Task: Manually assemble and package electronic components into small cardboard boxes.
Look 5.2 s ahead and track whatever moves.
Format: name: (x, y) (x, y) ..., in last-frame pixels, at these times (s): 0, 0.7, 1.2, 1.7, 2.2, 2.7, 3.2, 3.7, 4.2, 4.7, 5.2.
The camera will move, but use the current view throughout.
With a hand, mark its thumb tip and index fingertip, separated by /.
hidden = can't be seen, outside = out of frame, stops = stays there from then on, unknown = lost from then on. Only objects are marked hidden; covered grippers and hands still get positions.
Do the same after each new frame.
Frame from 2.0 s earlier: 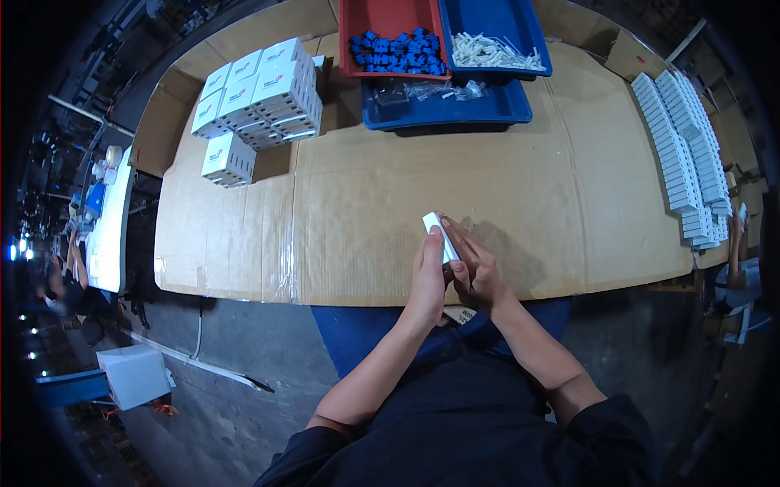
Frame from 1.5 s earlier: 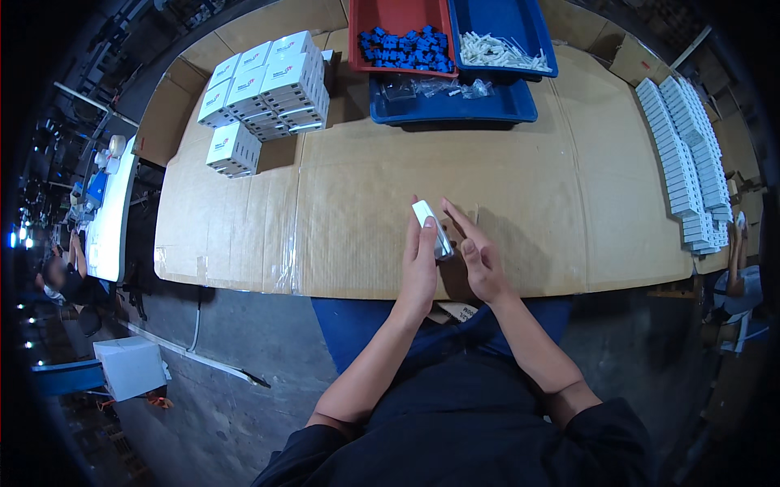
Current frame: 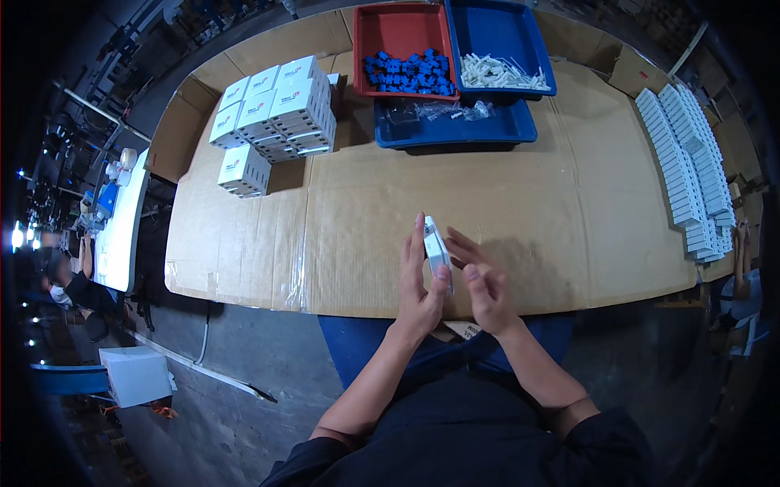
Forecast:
white plastic enclosure base: (434, 252) (433, 272) (433, 278) (431, 269) (441, 270) (448, 276) (425, 265) (425, 266) (420, 260) (425, 263) (424, 250)
white plastic enclosure lid: (440, 250) (442, 270) (443, 277) (440, 268) (455, 267) (460, 273) (430, 257) (429, 253) (429, 256) (434, 258) (432, 247)
left hand: (447, 270)/(418, 223) (452, 290)/(429, 237) (436, 297)/(429, 247) (439, 285)/(421, 236) (430, 254)/(450, 240) (434, 263)/(465, 265) (401, 250)/(419, 228) (413, 249)/(450, 239) (413, 251)/(434, 245) (420, 255)/(444, 261) (444, 279)/(397, 218)
right hand: (462, 265)/(451, 240) (444, 281)/(437, 257) (447, 285)/(435, 263) (451, 274)/(433, 259) (447, 306)/(460, 246) (462, 314)/(455, 247) (471, 269)/(458, 234) (478, 257)/(469, 237) (448, 285)/(442, 254) (454, 276)/(449, 253) (462, 255)/(445, 243)

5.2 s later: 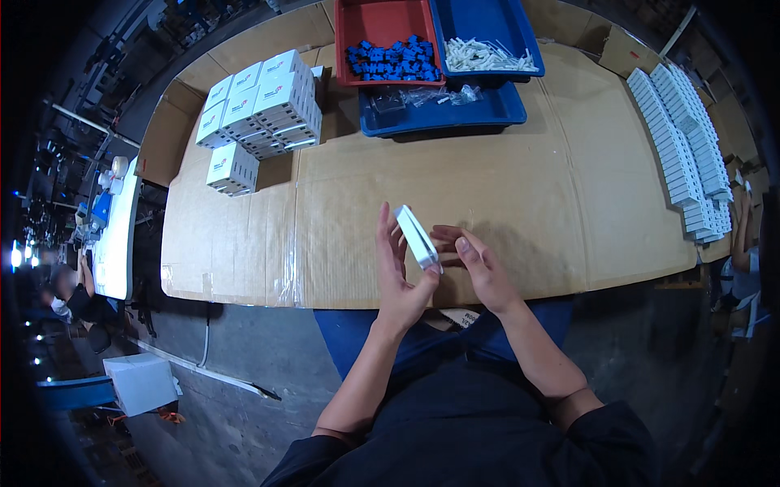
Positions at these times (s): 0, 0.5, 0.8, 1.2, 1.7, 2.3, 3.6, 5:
white plastic enclosure base: (414, 239) (416, 245) (414, 245) (415, 256) (426, 255) (422, 268) (434, 266) (400, 255)
white plastic enclosure lid: (422, 235) (425, 242) (424, 245) (427, 252) (434, 252) (431, 265) (448, 264) (408, 248)
left hand: (436, 267)/(385, 208) (414, 244)/(403, 214) (412, 254)/(405, 210) (412, 270)/(408, 221) (441, 279)/(407, 217) (435, 287)/(413, 234) (416, 246)/(458, 249) (390, 247)/(416, 246)
right hand: (453, 242)/(436, 231) (425, 273)/(429, 233) (425, 278)/(427, 238) (438, 284)/(436, 244) (459, 251)/(432, 238) (432, 268)/(422, 250) (442, 303)/(443, 235) (428, 271)/(423, 243)

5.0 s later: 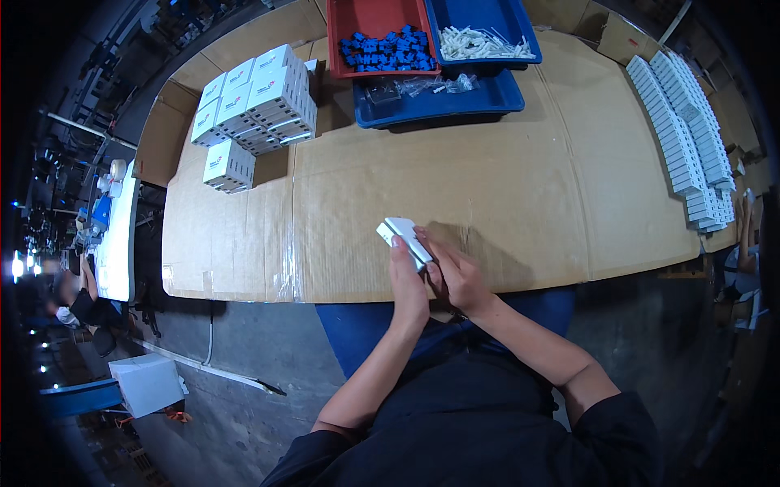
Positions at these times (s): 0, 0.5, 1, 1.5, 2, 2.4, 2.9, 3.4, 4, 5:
white plastic enclosure base: (400, 246) (426, 240) (413, 233) (411, 241) (423, 250) (420, 256) (418, 242) (438, 256) (414, 238) (418, 230)
white plastic enclosure lid: (408, 239) (436, 235) (420, 233) (420, 239) (430, 247) (429, 254) (429, 241) (450, 255) (427, 235) (427, 229)
left hand: (390, 238)/(416, 236) (448, 272)/(409, 205) (411, 238)/(403, 208) (412, 252)/(400, 210) (444, 270)/(410, 213) (424, 274)/(411, 227) (426, 255)/(408, 209) (427, 239)/(461, 241) (414, 234)/(411, 211) (439, 253)/(392, 199)
right hand: (429, 262)/(423, 234) (442, 235)/(428, 229) (428, 263)/(426, 229) (433, 268)/(427, 231) (432, 244)/(425, 228) (430, 259)/(422, 240) (437, 263)/(435, 230) (443, 291)/(446, 231) (458, 250)/(449, 214) (456, 231)/(440, 220)

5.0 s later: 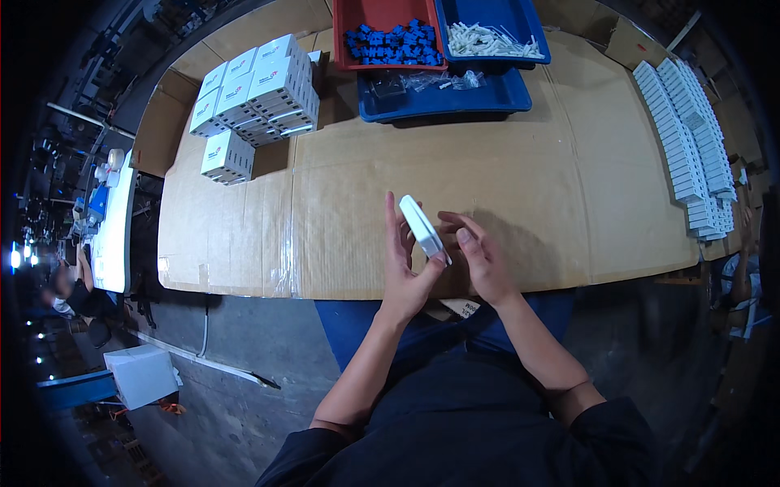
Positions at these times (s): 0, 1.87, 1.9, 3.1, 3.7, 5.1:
white plastic enclosure base: (420, 229) (420, 248) (419, 247) (427, 263) (444, 255) (416, 203)
white plastic enclosure lid: (429, 228) (427, 244) (427, 244) (439, 261) (478, 225) (463, 200)
left hand: (441, 253)/(394, 197) (443, 263)/(406, 210) (441, 262)/(405, 211) (403, 231)/(447, 230) (406, 226)/(454, 232) (434, 235)/(420, 211)
right hand: (459, 231)/(442, 219) (428, 243)/(422, 229) (428, 244)/(421, 230) (428, 295)/(432, 232) (497, 241)/(473, 194) (404, 107)/(404, 104)

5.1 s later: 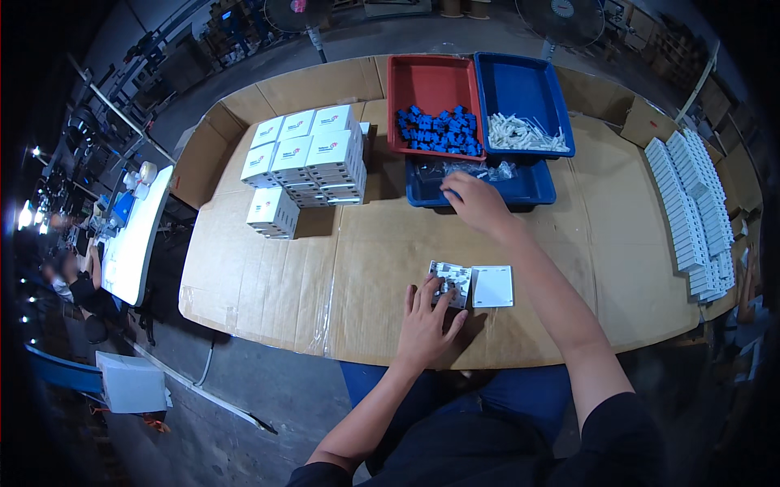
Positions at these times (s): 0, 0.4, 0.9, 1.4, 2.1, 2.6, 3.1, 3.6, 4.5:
small clear plastic bag: hidden hidden (464, 230) (472, 296) (472, 303) (471, 299) (470, 302) (470, 305) (460, 307)
left hand: (463, 314)/(452, 291) (465, 314)/(452, 291) (448, 308)/(435, 282) (460, 294)/(460, 292) (453, 299)/(457, 297) (458, 304)/(457, 302) (465, 308)/(464, 303) (468, 312)/(466, 307) (459, 298)/(466, 300)
right hand: (447, 194)/(447, 191) (441, 182)/(433, 175) (469, 243)/(472, 230) (486, 299)/(484, 289) (499, 294)/(484, 303) (485, 306)/(492, 297) (478, 307)/(478, 300) (475, 308)/(473, 301) (479, 318)/(480, 311)

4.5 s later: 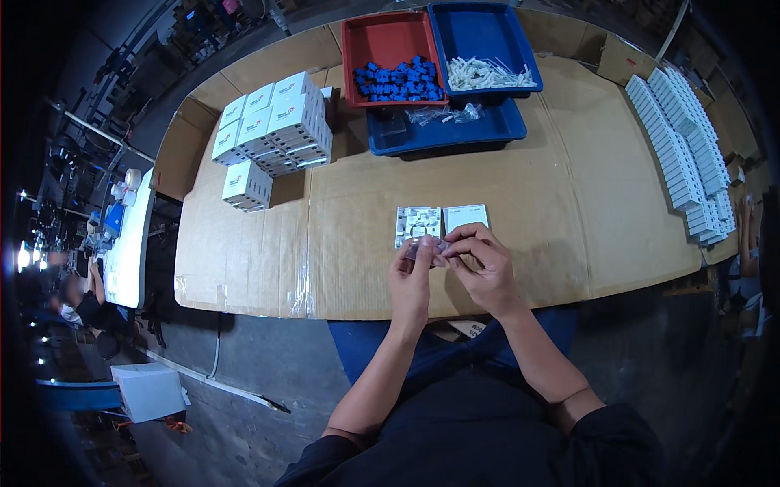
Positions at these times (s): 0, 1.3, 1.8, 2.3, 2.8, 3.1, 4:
small clear plastic bag: (429, 248) (447, 263) (441, 277) (452, 279) (452, 276) (453, 276) (455, 216)
thin white plastic stick: hidden hidden hidden hidden hidden (502, 75) (486, 125)
left hand: (427, 239)/(436, 242) (451, 275)/(447, 250) (431, 262)/(455, 274) (443, 261)/(469, 280) (441, 257)/(467, 277) (443, 257)/(470, 277) (437, 199)/(472, 209)
right hand: (450, 258)/(449, 249) (450, 255)/(437, 248) (501, 144)/(501, 144) (515, 80)/(511, 82) (513, 80)/(509, 79) (511, 83)/(511, 79) (500, 120)/(499, 117)

